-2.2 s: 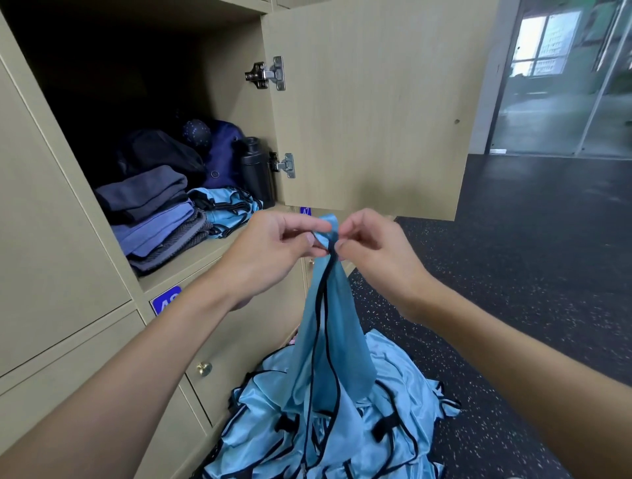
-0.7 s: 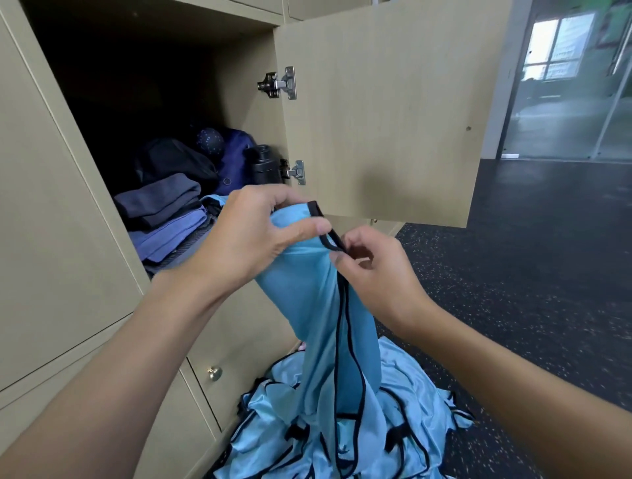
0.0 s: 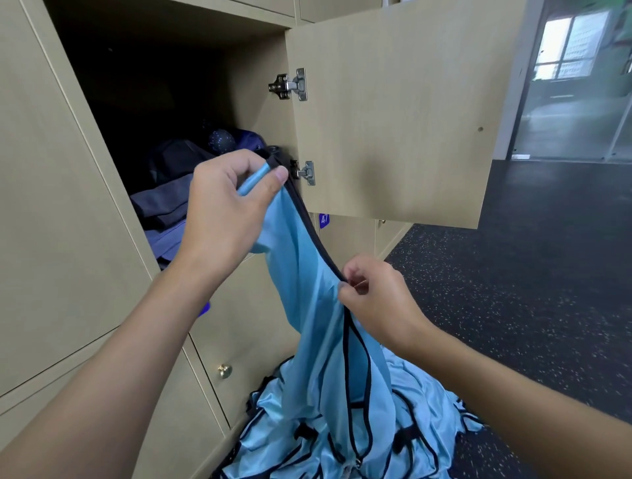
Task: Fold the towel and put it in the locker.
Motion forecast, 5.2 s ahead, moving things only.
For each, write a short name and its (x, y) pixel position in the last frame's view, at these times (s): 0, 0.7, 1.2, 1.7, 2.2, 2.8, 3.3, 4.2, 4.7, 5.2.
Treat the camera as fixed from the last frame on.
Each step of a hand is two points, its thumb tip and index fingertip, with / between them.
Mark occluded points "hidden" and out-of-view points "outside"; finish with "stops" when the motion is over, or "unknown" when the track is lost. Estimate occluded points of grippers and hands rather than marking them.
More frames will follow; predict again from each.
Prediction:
light blue sports bib with black trim: (324, 311) (308, 325) (324, 363) (308, 347) (360, 398) (342, 365) (357, 380) (355, 394) (349, 397) (349, 389)
left hand: (282, 168)/(266, 193) (281, 161)/(265, 185) (329, 276)/(323, 229) (260, 246)/(263, 250) (359, 302)/(368, 296) (330, 262)/(339, 274) (368, 277)/(373, 270) (306, 291)/(303, 263) (306, 247)/(281, 263) (341, 255)/(341, 267)
right hand: (344, 284)/(347, 289) (304, 326)/(312, 319) (339, 289)/(342, 310) (381, 312)/(388, 317) (365, 295)/(368, 274) (401, 249)/(396, 246) (387, 248)/(381, 245) (448, 212)/(439, 229) (418, 250)/(409, 235) (370, 274)/(358, 276)

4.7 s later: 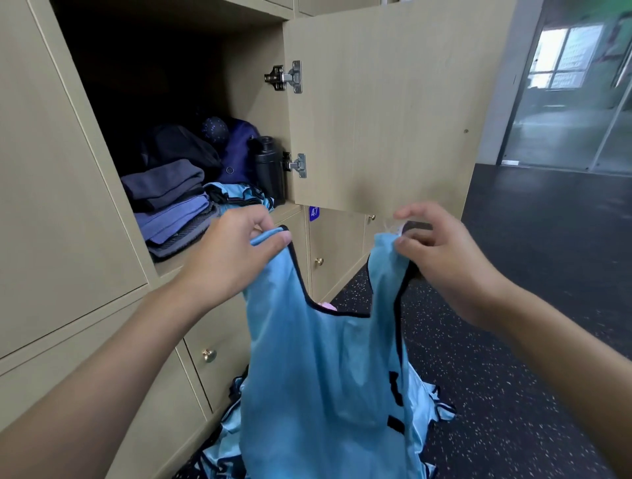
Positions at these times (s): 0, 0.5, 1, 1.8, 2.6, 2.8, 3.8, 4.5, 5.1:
light blue sports bib with black trim: (324, 375) (324, 367) (335, 365) (333, 354) (360, 349) (347, 349) (348, 349) (337, 326) (342, 335)
left hand: (290, 233)/(266, 247) (324, 242)/(323, 254) (356, 261)/(338, 236) (311, 252)/(327, 239) (314, 242)/(327, 227) (307, 233)/(320, 215) (340, 256)/(338, 217) (299, 185)/(288, 175) (325, 227)/(280, 203)
right hand: (397, 241)/(389, 227) (350, 262)/(338, 263) (343, 254)/(353, 261) (352, 244)/(349, 246) (360, 245)/(357, 244) (364, 244)/(358, 246) (366, 235)/(360, 234) (341, 234)/(333, 231) (353, 243)/(369, 198)

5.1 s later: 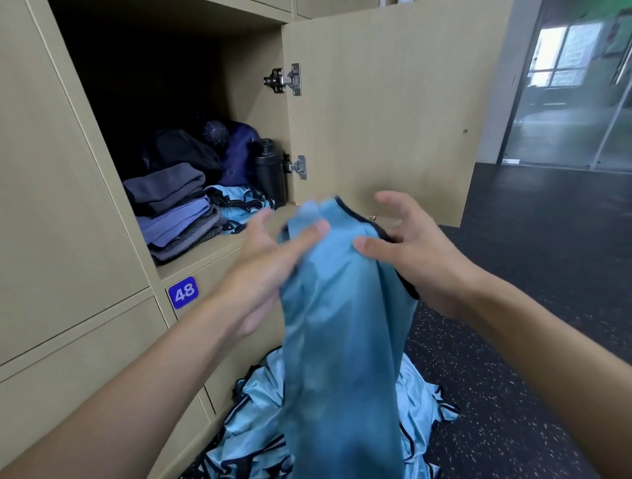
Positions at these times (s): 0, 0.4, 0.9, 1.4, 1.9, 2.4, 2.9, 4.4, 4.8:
light blue sports bib with black trim: (344, 336) (347, 341) (341, 329) (353, 325) (339, 330) (335, 330) (355, 336) (342, 307) (341, 311)
left hand: (326, 229)/(281, 205) (314, 227)/(261, 183) (330, 259)/(279, 194) (330, 256)/(273, 201) (313, 254)/(308, 226) (315, 259)/(316, 234) (331, 264)/(316, 266) (361, 252)/(309, 201) (334, 247)/(277, 188)
right hand: (353, 244)/(369, 199) (354, 264)/(372, 201) (350, 245)/(390, 181) (352, 247)/(391, 180) (372, 238)/(369, 222) (359, 260)/(372, 265) (359, 250)/(374, 251) (340, 245)/(382, 177) (329, 281)/(332, 227)

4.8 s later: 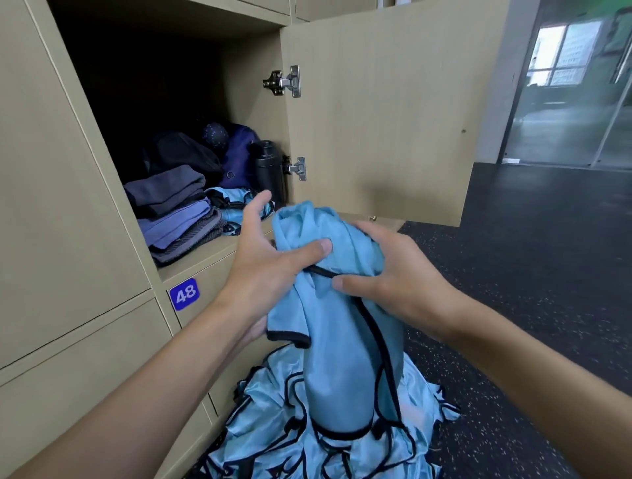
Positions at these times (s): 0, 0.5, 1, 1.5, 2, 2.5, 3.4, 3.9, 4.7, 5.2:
light blue sports bib with black trim: (341, 311) (350, 306) (342, 289) (357, 282) (286, 205) (255, 180) (223, 167) (219, 180) stops
left hand: (332, 247)/(276, 189) (343, 286)/(325, 228) (324, 238)/(288, 217) (346, 295)/(348, 240) (287, 210)/(287, 202) (251, 183)/(244, 168) (215, 190)/(207, 167) (219, 197)/(215, 181) (218, 197)/(208, 191) (215, 187)/(207, 175)
right hand: (328, 281)/(330, 228) (344, 250)/(345, 236) (330, 293)/(333, 210) (345, 264)/(335, 225) (297, 232)/(306, 185) (259, 191)/(274, 171) (216, 173)/(231, 163) (225, 194)/(227, 188) (218, 199)/(222, 185) (224, 201)/(231, 175)

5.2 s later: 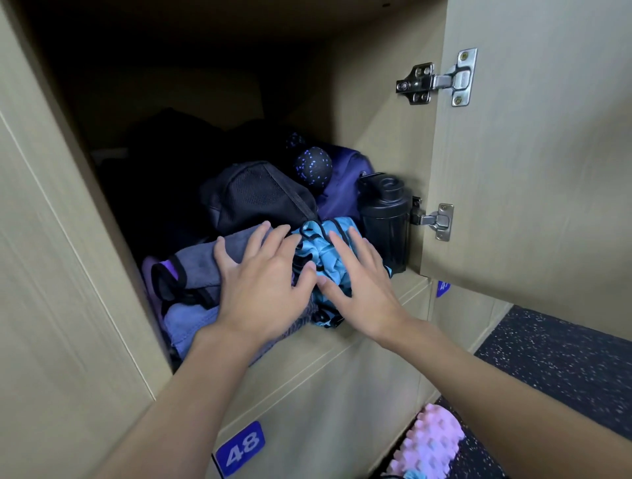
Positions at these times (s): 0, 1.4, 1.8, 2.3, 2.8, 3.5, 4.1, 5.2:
light blue sports bib with black trim: (324, 252) hidden hidden hidden (355, 280) stops
left hand: (309, 259)/(298, 232) outside outside outside outside outside (436, 457)/outside outside
right hand: (318, 274)/(332, 230) outside outside outside outside outside outside outside

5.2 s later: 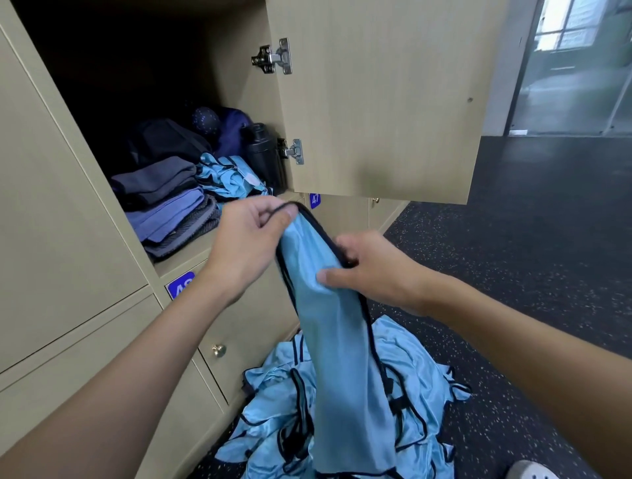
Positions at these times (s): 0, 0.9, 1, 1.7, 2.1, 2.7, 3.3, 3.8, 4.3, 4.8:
second light blue sports bib with black trim: (341, 346) (330, 338) (319, 342) (297, 343) (280, 335) (320, 342) (341, 357) (338, 374) (338, 364) (321, 372)
left hand: (293, 207)/(299, 219) (241, 203)/(237, 227) (239, 216)/(241, 224) (251, 217)/(253, 233) (310, 241)/(309, 247) (252, 221)/(246, 224) (288, 247)/(295, 269) (338, 296)/(340, 289) (328, 268)/(337, 270) (319, 221)/(325, 236)
right hand: (320, 273)/(329, 271) (330, 267)/(339, 269) (329, 264)/(346, 271) (348, 268)/(357, 264) (299, 291)/(296, 241) (327, 271)/(326, 253) (335, 271)/(335, 270) (324, 272)/(333, 273) (343, 238)/(347, 260) (338, 224)/(339, 235)

